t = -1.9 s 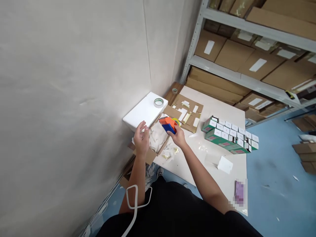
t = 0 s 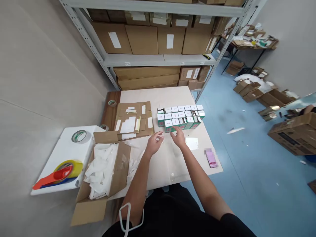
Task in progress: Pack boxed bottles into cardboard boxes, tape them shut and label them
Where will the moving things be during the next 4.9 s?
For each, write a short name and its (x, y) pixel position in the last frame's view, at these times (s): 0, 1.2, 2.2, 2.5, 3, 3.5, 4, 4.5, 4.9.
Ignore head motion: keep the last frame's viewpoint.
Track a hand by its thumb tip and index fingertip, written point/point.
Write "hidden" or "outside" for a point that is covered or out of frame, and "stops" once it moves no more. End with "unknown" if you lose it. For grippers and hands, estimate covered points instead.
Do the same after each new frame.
small green and white bottle box: (168, 126) (166, 128) (162, 158) (161, 157) (162, 159) (164, 160) (163, 159) stops
left hand: (163, 136)/(164, 132) (167, 135)/(165, 127) (159, 168)/(161, 157) (159, 166)/(162, 157) (163, 163)/(160, 151) (163, 164)/(163, 152) (161, 151)/(156, 146) (163, 158)/(162, 152) (160, 158)/(159, 152)
right hand: (172, 133)/(171, 127) (170, 134)/(167, 128) (167, 165)/(165, 157) (166, 160)/(164, 151) (167, 167)/(165, 159) (169, 167)/(168, 155) (169, 170)/(167, 156) (168, 167)/(167, 156) (164, 159)/(166, 157)

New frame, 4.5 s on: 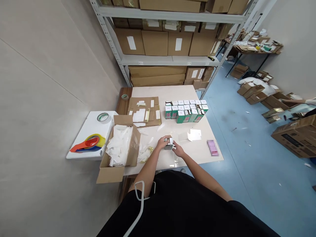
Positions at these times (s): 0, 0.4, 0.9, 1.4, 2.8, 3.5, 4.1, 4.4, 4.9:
light blue bottle: hidden (168, 142) (168, 142) (168, 141) (172, 122) (172, 119) (171, 119) (169, 119) (168, 119)
left hand: (169, 141)/(168, 137) (166, 141)/(166, 136) (169, 148)/(168, 138) (168, 148)/(167, 139) (175, 116)/(165, 101) (175, 112)/(156, 94) (174, 113)/(155, 97) (172, 112)/(153, 98) (170, 113)/(154, 98)
right hand: (173, 149)/(172, 140) (170, 143)/(172, 141) (174, 143)/(173, 140) (167, 146)/(169, 142) (174, 107)/(175, 98) (169, 129)/(175, 107) (170, 130)/(175, 110) (167, 131)/(175, 110) (166, 132)/(175, 111)

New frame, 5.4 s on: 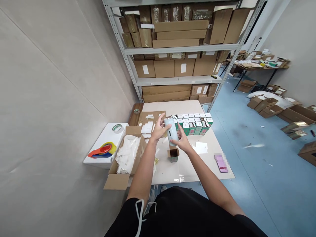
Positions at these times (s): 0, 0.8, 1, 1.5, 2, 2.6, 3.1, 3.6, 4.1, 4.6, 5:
small green and white bottle box: (173, 155) (174, 155) (174, 155) (174, 154) (174, 153) (174, 154) (174, 154) (172, 154) (163, 144) stops
light blue bottle: (171, 131) (172, 146) (173, 149) (175, 152) (173, 151) hidden hidden hidden hidden hidden hidden
left hand: (172, 125)/(165, 113) (171, 145)/(173, 140) (172, 148)/(175, 144) (177, 156)/(177, 151) (169, 150)/(168, 148) (171, 155)/(172, 148) (172, 155)/(174, 151) (169, 158)/(171, 150) (161, 152)/(162, 142) (157, 146)/(156, 139) (145, 147)/(142, 139)
right hand: (170, 141)/(178, 124) (179, 154)/(178, 149) (178, 158)/(176, 152) (179, 157)/(178, 152) (177, 158)/(175, 151) (178, 158)/(179, 149) (178, 161)/(176, 154) (176, 162)/(174, 153) (167, 152)/(164, 143) (164, 150)/(165, 141) (156, 151)/(156, 145)

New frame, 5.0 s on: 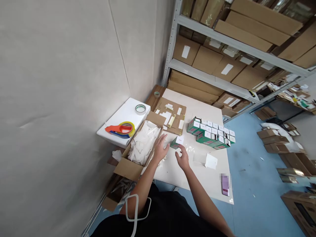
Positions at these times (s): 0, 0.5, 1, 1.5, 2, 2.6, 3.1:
orange and blue tape dispenser with yellow tape: (121, 130) (121, 130) (120, 130) (162, 134) (200, 159) (212, 179) (211, 181)
left hand: (168, 144)/(167, 134) (141, 143)/(137, 134) (108, 158)/(101, 150) (137, 141)/(132, 133) (190, 145)/(188, 138) (211, 161)/(205, 153) (223, 163)/(218, 154)
right hand: (177, 152)/(177, 146) (150, 144)/(148, 137) (124, 137)/(124, 134) (163, 141)/(162, 138) (200, 166)/(199, 163) (210, 182)/(210, 180) (217, 169)/(219, 162)

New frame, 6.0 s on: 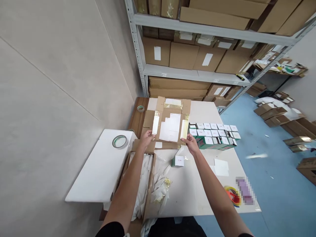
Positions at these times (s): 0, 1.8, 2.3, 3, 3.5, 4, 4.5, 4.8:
small brown cardboard box with white labels: (171, 123) (218, 190) (218, 198) (203, 189) (207, 192) (206, 191) (204, 193) (201, 189)
left hand: (156, 134)/(154, 133) (216, 193)/(211, 187) (202, 182)/(194, 174) (194, 195)/(188, 186) (206, 211)/(198, 196) (198, 198)/(192, 189) (197, 195)/(188, 187) (196, 196)/(184, 182)
right hand: (182, 138)/(186, 138) (230, 205)/(223, 197) (236, 205)/(230, 198) (218, 189)/(216, 179) (221, 193)/(216, 185) (222, 198)/(217, 186) (219, 194)/(216, 183) (215, 195)/(215, 181)

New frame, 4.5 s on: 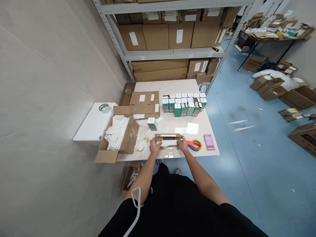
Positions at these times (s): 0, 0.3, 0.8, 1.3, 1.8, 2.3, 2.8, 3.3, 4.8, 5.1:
left hand: (161, 142)/(156, 138) (161, 143)/(154, 136) (160, 140)/(154, 131) (160, 139)/(159, 134) (160, 139)/(157, 134) (161, 139)/(157, 135) (159, 143)/(157, 138) (161, 138)/(159, 134) (170, 147)/(169, 138) (170, 146)/(169, 137)
right hand: (178, 141)/(179, 136) (176, 142)/(179, 135) (178, 138)/(180, 129) (179, 138)/(178, 133) (174, 140)/(176, 134) (175, 140)/(176, 134) (175, 145)/(177, 138) (175, 140)/(177, 134) (193, 144)/(193, 141) (191, 150)/(193, 144)

